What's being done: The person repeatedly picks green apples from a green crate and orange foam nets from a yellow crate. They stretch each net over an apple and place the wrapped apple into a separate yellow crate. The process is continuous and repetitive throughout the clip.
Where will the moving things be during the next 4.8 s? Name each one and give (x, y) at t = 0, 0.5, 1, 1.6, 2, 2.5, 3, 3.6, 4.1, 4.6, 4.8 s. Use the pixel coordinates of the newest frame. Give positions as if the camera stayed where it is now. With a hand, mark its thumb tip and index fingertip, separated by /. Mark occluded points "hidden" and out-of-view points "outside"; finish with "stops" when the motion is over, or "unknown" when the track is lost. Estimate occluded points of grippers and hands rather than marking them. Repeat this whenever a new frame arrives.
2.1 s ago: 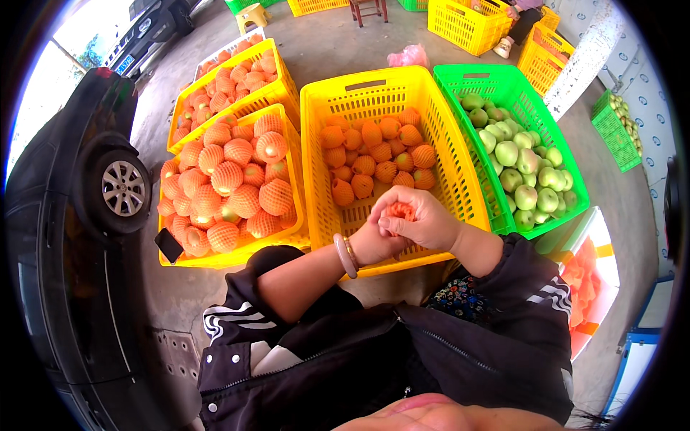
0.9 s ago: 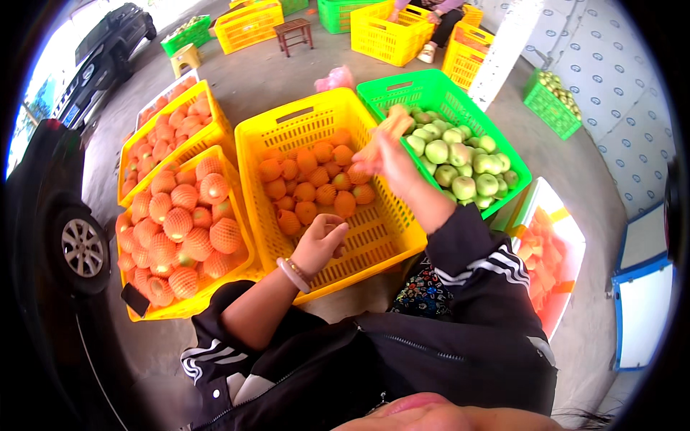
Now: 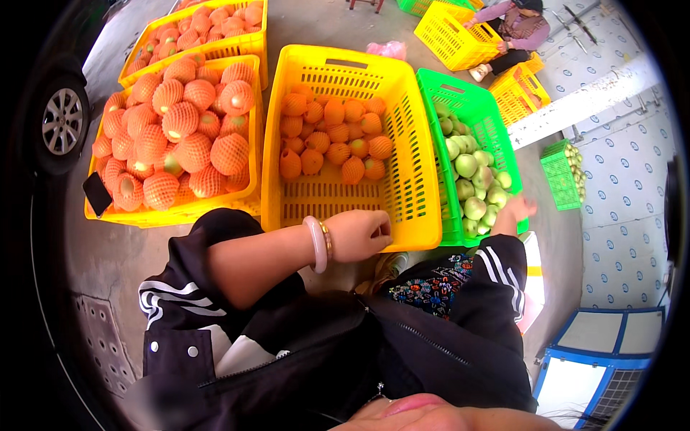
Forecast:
green apple: (374, 169) (374, 169) (369, 170) (333, 115) (349, 124) (375, 139) (371, 146) (363, 149) (367, 154) (365, 150) (365, 171)
orange foam net: (374, 169) (374, 169) (369, 170) (333, 115) (349, 124) (375, 138) (371, 145) (363, 148) (368, 153) (373, 144) (369, 167)
left hand: (387, 243)/(382, 235) (356, 256)/(348, 242) (344, 232)/(336, 218) (332, 151)/(332, 146) (321, 113)/(325, 115) (347, 145)/(359, 131) (363, 168)/(368, 138) (352, 161)/(358, 145) (356, 162)/(363, 144) (355, 157)/(358, 138) (364, 174)/(366, 150)
right hand: (521, 192)/(531, 196) (380, 155)/(381, 138) (377, 160)/(377, 141) (336, 136)/(342, 108) (357, 148)/(363, 96) (381, 159)/(398, 103) (383, 168)/(386, 108) (392, 142)/(378, 115) (405, 130)/(397, 149) (392, 146)/(398, 113) (377, 143)/(380, 138)

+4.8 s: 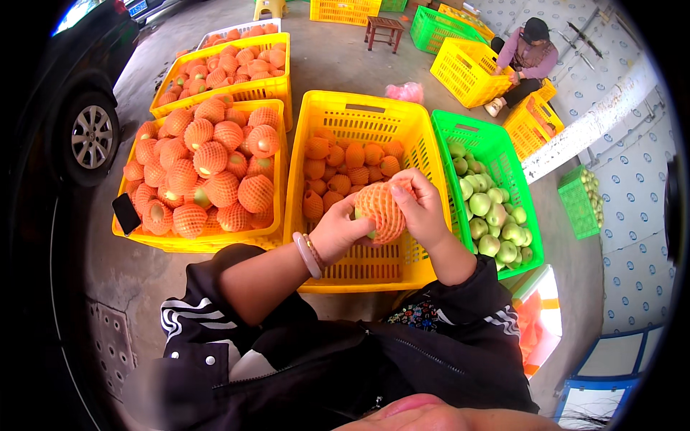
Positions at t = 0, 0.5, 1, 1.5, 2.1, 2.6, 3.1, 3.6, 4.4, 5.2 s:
green apple: (377, 214) (362, 205) (393, 274) (388, 258) (387, 245) (350, 206) (352, 209) (451, 173) (509, 218) hidden
orange foam net: (381, 211) (417, 214) (402, 234) (393, 201) (373, 212) (361, 233) (382, 195) (470, 172) (517, 213) (494, 166)
left hand: (377, 217)/(382, 195) (353, 198)/(374, 185) (392, 279)/(404, 256) (386, 261)/(395, 243) (380, 247)/(392, 223) (330, 198)/(357, 188) (348, 199)/(353, 193) (371, 219)/(367, 204) (375, 232)/(366, 210) (381, 239)/(376, 214)
right hand: (390, 188)/(393, 184) (421, 183)/(423, 182) (386, 192)/(396, 199) (388, 195)/(375, 194) (361, 238)/(353, 224) (344, 237)/(340, 232) (366, 216)/(355, 216) (448, 184)/(451, 172) (505, 212)/(515, 216) (481, 173)/(481, 170)

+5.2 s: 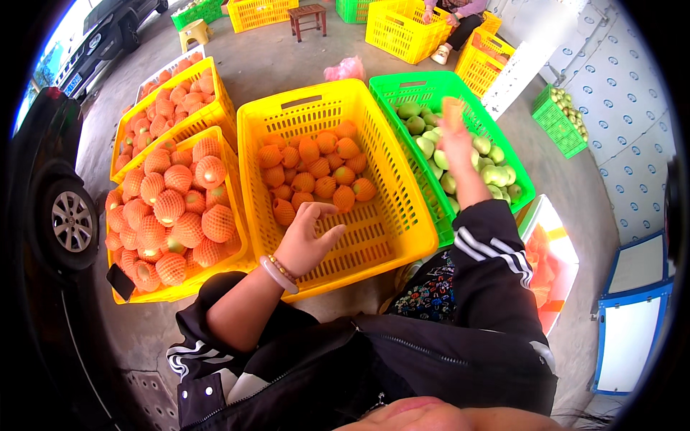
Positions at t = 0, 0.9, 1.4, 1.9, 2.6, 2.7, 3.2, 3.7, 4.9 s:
orange foam net: (452, 114) (348, 289) (335, 285) (334, 259) (239, 189) (250, 188) (277, 208) (287, 218) (291, 210)
green apple: (343, 198) (343, 198) (346, 197) (346, 215) (299, 149) (303, 149) (319, 170) (330, 190) (420, 126)
orange foam net: (343, 198) (343, 198) (346, 197) (346, 215) (298, 150) (302, 150) (315, 172) (323, 190) (334, 167)
left hand: (343, 230)/(333, 206) (372, 291)/(348, 289) (354, 281)/(332, 279) (352, 257)/(332, 258) (251, 166)/(259, 167) (260, 169)/(268, 166) (283, 174)/(287, 167) (302, 194)/(298, 192) (309, 199)/(301, 202)
right hand: (440, 126)/(440, 123) (319, 265)/(315, 255) (347, 210)/(352, 193) (352, 223)/(349, 202) (323, 123)/(287, 128) (323, 121)/(291, 123) (346, 158)/(333, 134) (339, 198)/(330, 171) (417, 131)/(420, 117)

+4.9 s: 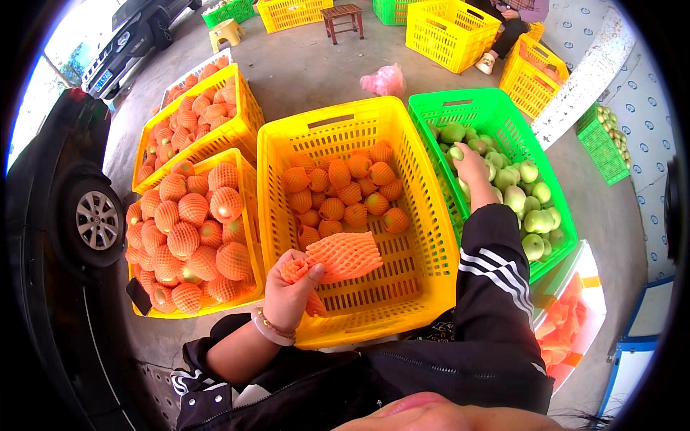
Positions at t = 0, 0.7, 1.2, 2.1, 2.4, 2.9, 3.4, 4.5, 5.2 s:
orange foam net: (301, 278) (307, 270) (337, 314) (326, 304) (307, 310) (309, 303) (301, 305) (322, 300) (340, 339)
orange foam net: (344, 256) (330, 253) (351, 312) (349, 314) (344, 308) (355, 290) (347, 292) (331, 309) (342, 350)
left hand: (321, 267)/(313, 268) (328, 269)/(319, 268) (338, 315)/(335, 306) (352, 325)/(355, 296) (330, 313)/(324, 304) (336, 301)/(329, 295) (320, 287)/(314, 284) (344, 308)/(329, 264) (360, 379)/(365, 326)
right hand: (454, 160)/(458, 143) (351, 273)/(332, 194) (368, 316)/(353, 289) (357, 317)/(350, 304) (355, 299)/(355, 284) (377, 277)/(383, 269) (365, 278)/(376, 274) (344, 331)/(345, 334) (351, 374)/(334, 359)

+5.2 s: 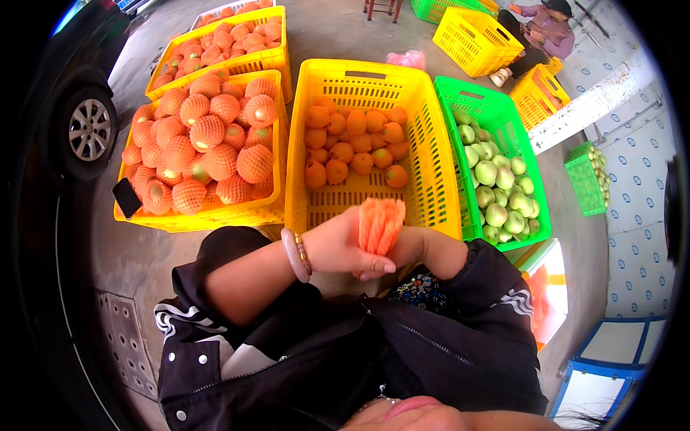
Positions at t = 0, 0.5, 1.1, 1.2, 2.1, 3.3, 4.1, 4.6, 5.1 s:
orange foam net: (375, 225) (357, 265) (352, 236) (351, 224) (301, 155) (318, 164) (309, 143) (321, 160) (290, 134)
orange foam net: (386, 225) (364, 264) (358, 235) (356, 223) (305, 155) (324, 163) (315, 140) (328, 156) (295, 131)
green apple: (396, 176) (396, 176) (393, 163) (393, 166) (330, 101) (349, 161) (356, 156) (373, 177) (406, 163)
orange foam net: (396, 176) (396, 176) (393, 160) (393, 163) (308, 81) (306, 126) (335, 149) (406, 165) (395, 146)
left hand: (390, 268)/(397, 218) (362, 279)/(358, 253) (361, 248)/(354, 223) (362, 239)/(355, 215) (324, 153)/(324, 144) (341, 161)/(355, 144) (342, 160)/(339, 139) (347, 171)/(341, 152) (322, 141)/(318, 131)
right hand: (363, 282)/(347, 266) (382, 195)/(385, 183) (389, 174)/(402, 167) (389, 179)/(403, 170) (371, 141)/(363, 109) (397, 143)/(398, 127) (390, 145)/(358, 131) (401, 151)/(349, 144) (414, 159)/(397, 150)

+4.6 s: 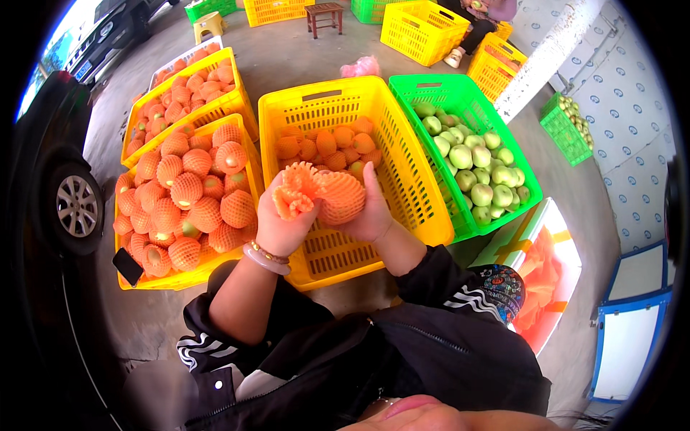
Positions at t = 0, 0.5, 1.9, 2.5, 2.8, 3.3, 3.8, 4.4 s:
orange foam net: (294, 193) (259, 176) (285, 195) (289, 196) (289, 199) (325, 207) (311, 233) (356, 278)
orange foam net: (300, 187) (264, 172) (289, 192) (292, 192) (293, 195) (328, 203) (314, 229) (359, 276)
green apple: (342, 198) (372, 175) (414, 106) (420, 114) (418, 110) hidden hidden hidden
orange foam net: (339, 197) (319, 181) (338, 204) (343, 206) (342, 209) (345, 235) (344, 244) (375, 280)
left hand: (321, 197)/(311, 180) (290, 175)/(284, 167) (313, 199)/(310, 194) (318, 201)/(312, 196) (319, 205)/(313, 199) (339, 213)/(325, 202) (332, 254)/(331, 221) (351, 302)/(364, 289)
right hand: (370, 163)/(319, 170) (385, 166)/(367, 162) (416, 118)/(412, 100) (415, 114)/(423, 107) (420, 102)/(423, 100) (347, 244)/(326, 242) (354, 263)/(347, 266) (363, 285)/(348, 283)

